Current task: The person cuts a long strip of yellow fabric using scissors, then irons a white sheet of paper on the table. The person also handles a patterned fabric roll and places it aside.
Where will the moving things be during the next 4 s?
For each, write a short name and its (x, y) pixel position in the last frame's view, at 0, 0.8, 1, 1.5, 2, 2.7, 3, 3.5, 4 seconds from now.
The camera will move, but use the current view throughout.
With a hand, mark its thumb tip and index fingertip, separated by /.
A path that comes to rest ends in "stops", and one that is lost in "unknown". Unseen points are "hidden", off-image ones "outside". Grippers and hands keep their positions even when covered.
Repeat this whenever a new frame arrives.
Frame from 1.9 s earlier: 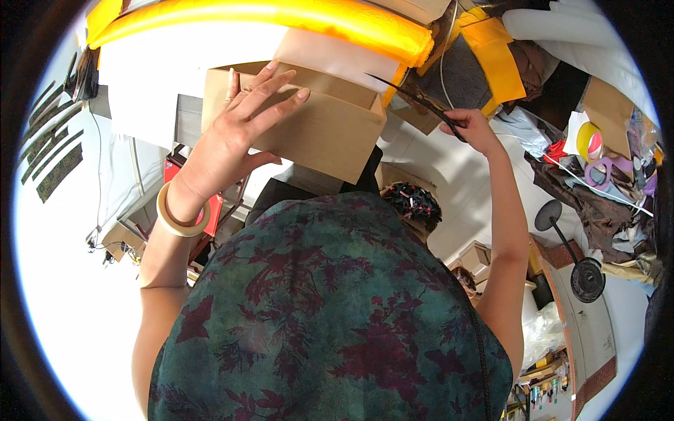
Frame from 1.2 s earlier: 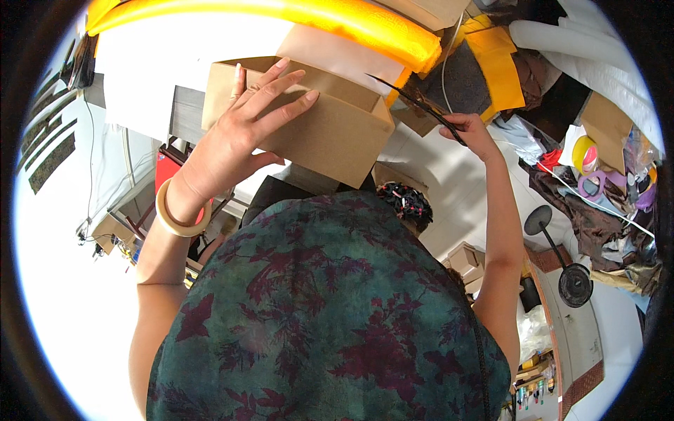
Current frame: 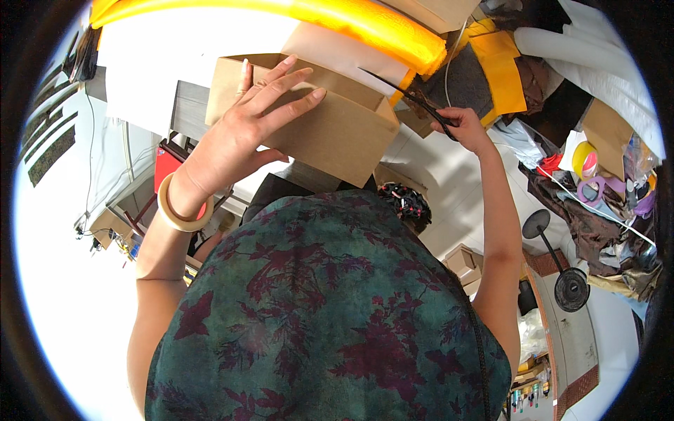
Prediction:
black scissors: (417, 101) (406, 94) (405, 94) (405, 91) (405, 92) (396, 84) (392, 80) (390, 79) (372, 70)
deep cardboard box frame: (307, 119) (222, 132) (145, 107) (134, 93) (146, 92) stops
left hand: (276, 153)/(325, 96) (185, 173)/(194, 112) (125, 155)/(103, 115) (151, 94)/(116, 89) (241, 78)/(240, 78) (363, 82)/(343, 85) (365, 83)/(355, 85) (366, 83)/(361, 86) (369, 83)/(365, 86)
right hand: (435, 125)/(433, 113) (419, 120)/(421, 110) (419, 120)/(420, 111) (417, 119)/(421, 113) (416, 111)/(415, 111) (415, 100)/(412, 108) (411, 96)/(405, 99) (404, 101)/(406, 99) (389, 95)/(391, 90)

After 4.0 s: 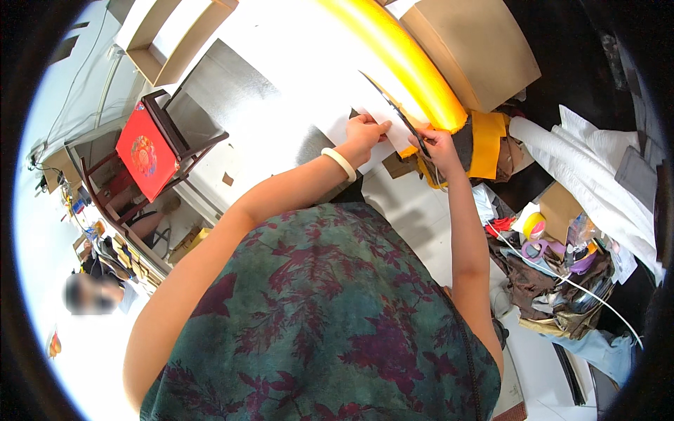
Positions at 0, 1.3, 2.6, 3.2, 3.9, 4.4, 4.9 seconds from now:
black scissors: (400, 114) (367, 83) (358, 79) (345, 65) (330, 53) (326, 49) (312, 36)
yellow fabric strip with white backing: (383, 119) (368, 109) (323, 63) (317, 58) (290, 35) (288, 33) (285, 31)
left hand: (390, 122)/(384, 123) (384, 125)/(380, 127) (312, 50)/(311, 57) (311, 51)/(308, 58) (280, 23)/(279, 30) stops
right hand: (408, 140)/(407, 135) (370, 101)/(374, 108) (366, 104)/(368, 102) (353, 90)/(354, 86) (338, 76)/(340, 73) (335, 70)/(336, 70) (318, 55)/(321, 56)

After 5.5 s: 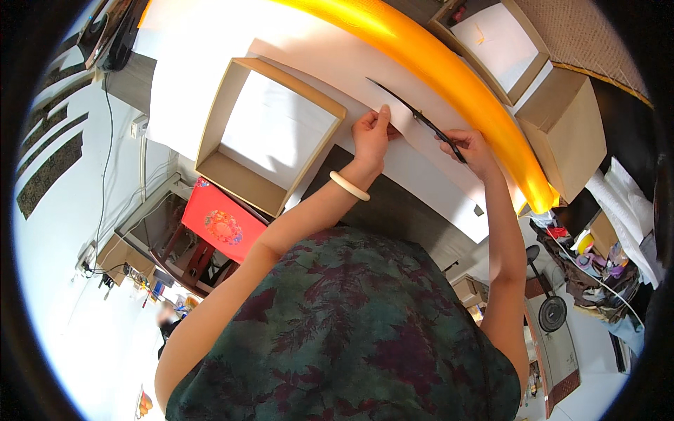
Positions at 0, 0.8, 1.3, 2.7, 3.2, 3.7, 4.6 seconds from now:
black scissors: (420, 117) (393, 95) (376, 86) (352, 71) (342, 66) (324, 57) (296, 43)
yellow fabric strip with white backing: (394, 116) (392, 116) (384, 112) (325, 77) (301, 64) (289, 58) (278, 54)
left hand: (384, 105)/(392, 116) (387, 109)/(396, 119) (388, 113)/(399, 121) (261, 44)/(265, 49) (258, 57)/(271, 57) (252, 60)/(269, 58) (251, 65)/(270, 58)
right hand: (438, 146)/(434, 139) (413, 126)/(410, 120) (398, 115)/(394, 110) (369, 94)/(369, 94) (363, 93)/(361, 89) (343, 85)/(344, 82) (315, 67)/(316, 64)

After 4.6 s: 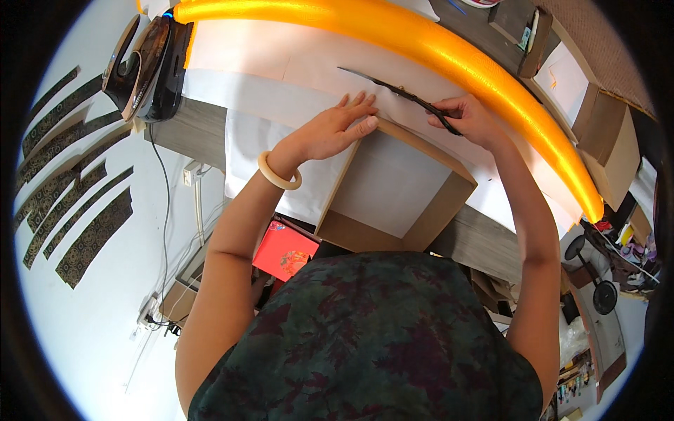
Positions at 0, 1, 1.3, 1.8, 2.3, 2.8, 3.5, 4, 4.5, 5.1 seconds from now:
black scissors: (405, 95) (371, 81) (363, 77) (362, 77) (373, 78) (494, 204) (485, 226) stops
deep cardboard box frame: (393, 189) (393, 189) (393, 189) (393, 189) (393, 189) (393, 189) (393, 196) (330, 181) (281, 166) (214, 85)
yellow fabric strip with white backing: (392, 108) (385, 105) (384, 106) (385, 106) (383, 102) (400, 103) (231, 74) (218, 90) (217, 49) (146, 80)
left hand: (372, 124)/(376, 109) (373, 128)/(378, 110) (373, 128)/(378, 109) (373, 127)/(378, 111) (368, 118)/(372, 105) (329, 88)/(321, 77) (87, 168)/(90, 160) (226, 97)/(225, 96) (238, 70)/(235, 66) (182, 77)/(171, 69)
right hand: (428, 121)/(423, 116) (393, 104)/(390, 102) (381, 100)/(380, 99) (383, 97)/(378, 95) (394, 104)/(391, 98) (485, 243)/(499, 232) (421, 216)/(440, 198) (382, 200)/(395, 175) (339, 183)/(353, 155) (253, 100)/(270, 83)

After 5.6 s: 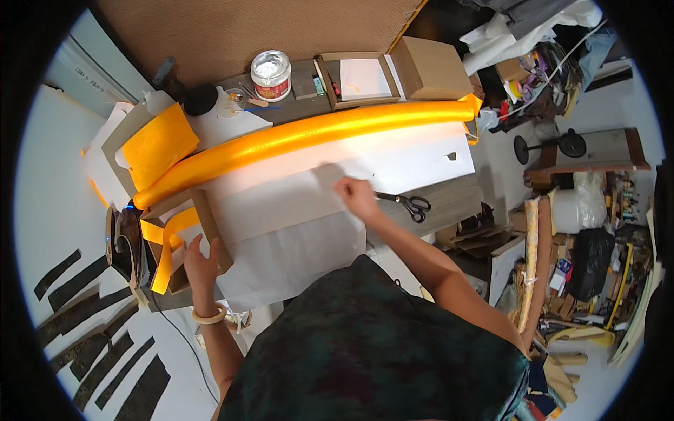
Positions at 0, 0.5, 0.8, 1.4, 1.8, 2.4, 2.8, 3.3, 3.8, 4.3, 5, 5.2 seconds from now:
black scissors: (405, 203) (405, 203) (405, 203) (405, 203) (405, 203) (405, 203) (405, 203) (405, 203) (405, 203) (405, 203) (389, 208) (404, 208)
shallow cardboard box frame: (359, 80) (353, 82) (384, 89) (453, 194) (452, 183) (444, 186) (459, 143) (451, 135) (453, 137) stops
yellow fabric roll: (305, 132) (305, 132) (305, 132) (305, 132) (311, 128) (330, 135) (342, 134) stops
left hand: (213, 241)/(201, 236) (342, 189)/(337, 183) (345, 155)/(341, 147) (338, 168)/(338, 149) (316, 132)/(317, 108) (314, 146)/(316, 119) (427, 165)/(424, 125) (435, 139)/(427, 129) (435, 135)/(431, 133) (439, 134)/(432, 133) (431, 133)/(426, 129) (435, 132)/(430, 127)
right hand: (337, 187)/(338, 189) (390, 89)/(394, 91) (427, 80)/(428, 83) (486, 178)/(482, 184) (487, 190)/(482, 160) (483, 190)/(480, 174) (494, 147)/(493, 132) (481, 138)/(480, 121) (483, 139)/(481, 125) (491, 135)/(491, 122) (402, 219)/(404, 211) (416, 218)/(414, 211)

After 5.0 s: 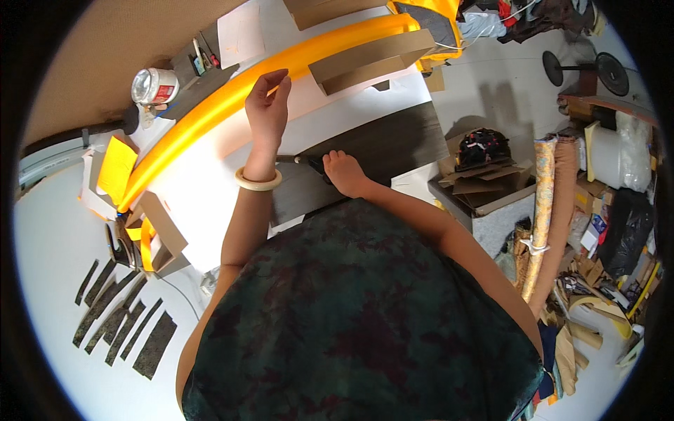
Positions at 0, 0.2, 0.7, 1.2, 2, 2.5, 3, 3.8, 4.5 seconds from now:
black scissors: (310, 162) (323, 160) (498, 96) (457, 54) (442, 50) stops
shallow cardboard box frame: (371, 61) (371, 61) (371, 61) (360, 76) (359, 80) (360, 80) (359, 80) (360, 79) outside
left hand: (286, 79)/(285, 73) (283, 78)/(281, 72) (360, 62)/(355, 47) (438, 81)/(428, 45) (440, 88)/(425, 49) (440, 89)/(426, 50) (440, 90)/(426, 51) (440, 88)/(427, 48) outside
right hand: (332, 170)/(331, 161) (344, 170)/(342, 161) (516, 117)/(512, 108) (473, 66)/(470, 66) (461, 56)/(455, 55) (454, 54)/(447, 54) stops

